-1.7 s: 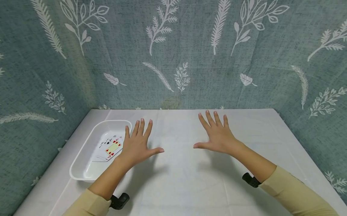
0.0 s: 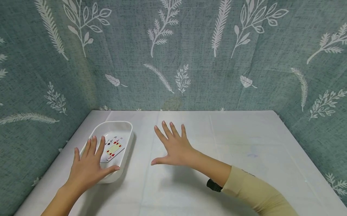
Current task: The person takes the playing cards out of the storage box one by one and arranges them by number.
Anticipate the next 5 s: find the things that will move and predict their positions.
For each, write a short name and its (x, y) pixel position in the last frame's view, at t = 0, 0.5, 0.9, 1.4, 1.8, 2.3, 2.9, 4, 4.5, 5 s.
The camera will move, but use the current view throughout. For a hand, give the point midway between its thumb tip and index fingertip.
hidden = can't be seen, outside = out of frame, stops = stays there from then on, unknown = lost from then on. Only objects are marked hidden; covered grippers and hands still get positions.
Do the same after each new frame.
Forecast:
white plastic storage box: (104, 151) (104, 151) (104, 151) (103, 152) (103, 151) (105, 152) (105, 151) (117, 151) (122, 150) (128, 149)
four of hearts playing card: (114, 149) (114, 149) (114, 149) (114, 149) (114, 149) (116, 149) (117, 149) (126, 148) (130, 147) (135, 147)
four of spades playing card: (109, 144) (109, 144) (109, 144) (108, 144) (109, 144) (110, 144) (110, 144) (120, 144) (124, 143) (129, 143)
left hand: (108, 151) (92, 155) (83, 158) (80, 157) (80, 157) (80, 159) (81, 160) (93, 160) (99, 160) (106, 159)

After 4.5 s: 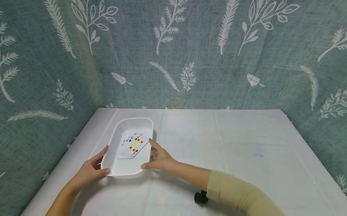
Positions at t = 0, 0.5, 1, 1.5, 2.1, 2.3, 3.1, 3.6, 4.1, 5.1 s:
white plastic storage box: (128, 147) (134, 147) (140, 146) (148, 145) (157, 145) (161, 145) (173, 145) (180, 146) (184, 147) (184, 146)
four of hearts playing card: (136, 145) (141, 144) (147, 144) (154, 143) (162, 142) (165, 142) (175, 142) (181, 143) (185, 144) (184, 143)
four of spades playing card: (130, 140) (135, 140) (140, 139) (147, 138) (156, 136) (159, 136) (169, 134) (171, 138) (174, 139) (170, 132)
left hand: (106, 156) (112, 156) (119, 155) (127, 154) (137, 154) (140, 154) (153, 153) (159, 154) (163, 154) (162, 152)
right hand: (141, 151) (148, 150) (154, 150) (162, 151) (171, 150) (174, 151) (187, 151) (193, 154) (198, 153) (199, 149)

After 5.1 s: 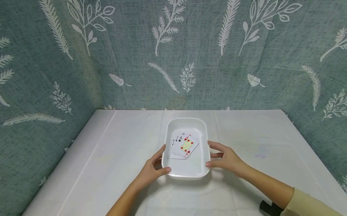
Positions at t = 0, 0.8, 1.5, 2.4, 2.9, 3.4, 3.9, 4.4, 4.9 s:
four of hearts playing card: (187, 145) (186, 146) (186, 146) (182, 146) (181, 145) (185, 136) (197, 128) (211, 122) (217, 123)
right hand: (202, 152) (198, 137) (183, 137) (181, 143) (180, 139) (183, 127) (195, 118) (207, 113) (214, 114)

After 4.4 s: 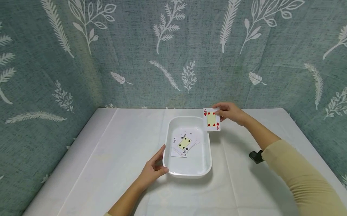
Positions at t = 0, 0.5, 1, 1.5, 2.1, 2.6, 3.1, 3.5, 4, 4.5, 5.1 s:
four of hearts playing card: (212, 119) (219, 121) (217, 126) (217, 127) stops
right hand: (208, 111) (215, 112) (214, 117) (214, 119) (211, 119) (213, 119) (212, 116) (208, 114) (199, 115) (188, 123) (179, 136)

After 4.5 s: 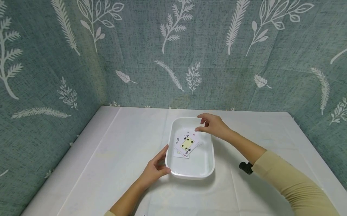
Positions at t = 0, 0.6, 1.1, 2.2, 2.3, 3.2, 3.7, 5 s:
four of spades playing card: (187, 143) (187, 143) (186, 144) (185, 141) (184, 140) (192, 127) (207, 120) (236, 124)
right hand: (192, 124) (183, 136) (184, 142) (182, 135) (182, 134) (191, 120) (205, 112) (232, 117)

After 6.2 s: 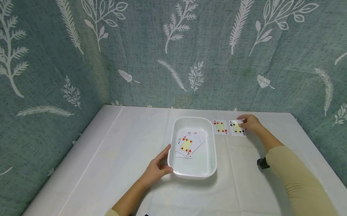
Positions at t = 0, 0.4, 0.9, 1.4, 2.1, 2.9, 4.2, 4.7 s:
right hand: (233, 122) (234, 122) (229, 116) (221, 118) (204, 124) (186, 136) stops

